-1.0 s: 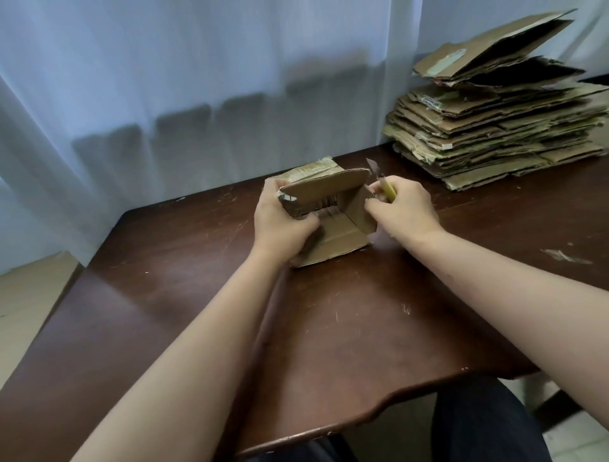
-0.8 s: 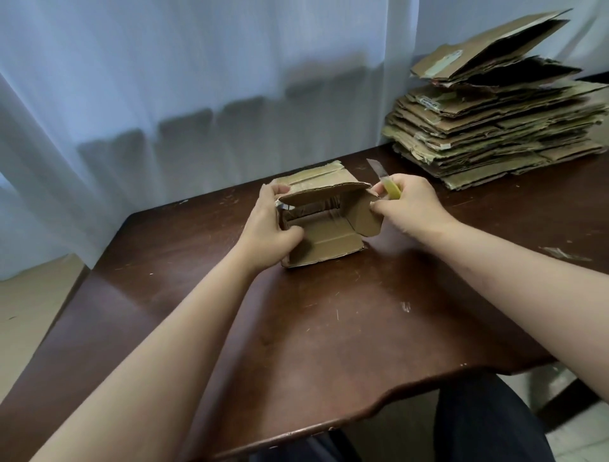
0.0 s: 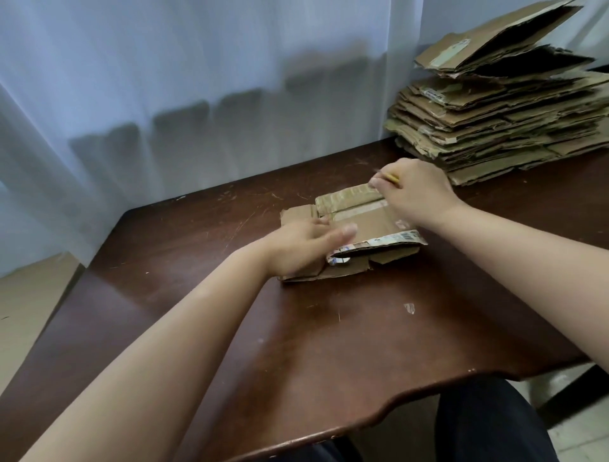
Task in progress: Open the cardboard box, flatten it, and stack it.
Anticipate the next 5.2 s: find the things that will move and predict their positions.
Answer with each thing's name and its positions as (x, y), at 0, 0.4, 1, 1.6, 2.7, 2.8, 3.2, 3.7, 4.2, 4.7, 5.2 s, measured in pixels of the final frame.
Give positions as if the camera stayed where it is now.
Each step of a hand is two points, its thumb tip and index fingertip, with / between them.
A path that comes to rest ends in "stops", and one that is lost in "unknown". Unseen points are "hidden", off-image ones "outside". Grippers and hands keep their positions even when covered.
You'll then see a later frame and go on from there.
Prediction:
small cardboard box with shipping label: (350, 231) (339, 222) (341, 227) (342, 232) (344, 221) (344, 203) (414, 47) outside (505, 52) (495, 80) (487, 93)
yellow utility knife: (390, 178) (361, 217) (356, 210) (354, 215) (399, 190) (405, 174) (480, 57) outside (539, 51) (503, 79) (501, 86)
left hand: (355, 226)/(342, 232) (350, 230)/(329, 200) (356, 234)/(327, 197) (362, 240)/(333, 203) (319, 222)/(280, 242) (321, 207)/(285, 226) (365, 83)/(329, 96) outside (491, 63)/(475, 14) (497, 91)/(482, 77) (498, 100)/(465, 86)
right hand: (374, 175)/(374, 187) (362, 217)/(356, 212) (347, 209)/(355, 184) (346, 215)/(348, 192) (359, 205)/(390, 211) (363, 195)/(387, 191) (433, 65)/(470, 51) outside (515, 56)/(530, 47) (505, 72)/(497, 74) (483, 85)/(484, 73)

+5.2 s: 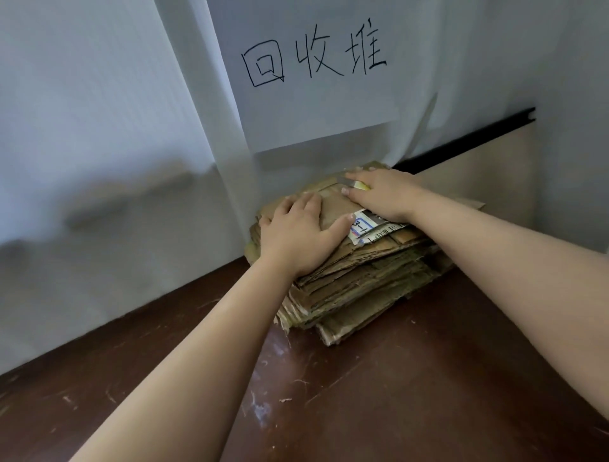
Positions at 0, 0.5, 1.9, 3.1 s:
small cardboard box with shipping label: (335, 210) (337, 211) (303, 143) (261, 192)
yellow utility knife: (360, 185) (361, 187) (344, 78) outside
left hand: (353, 213)/(319, 191) (352, 215)/(322, 190) (275, 132)/(278, 120) outside/(129, 415)
right hand: (338, 188)/(339, 170) (344, 187)/(345, 167) (326, 76)/(341, 101) outside/(211, 448)

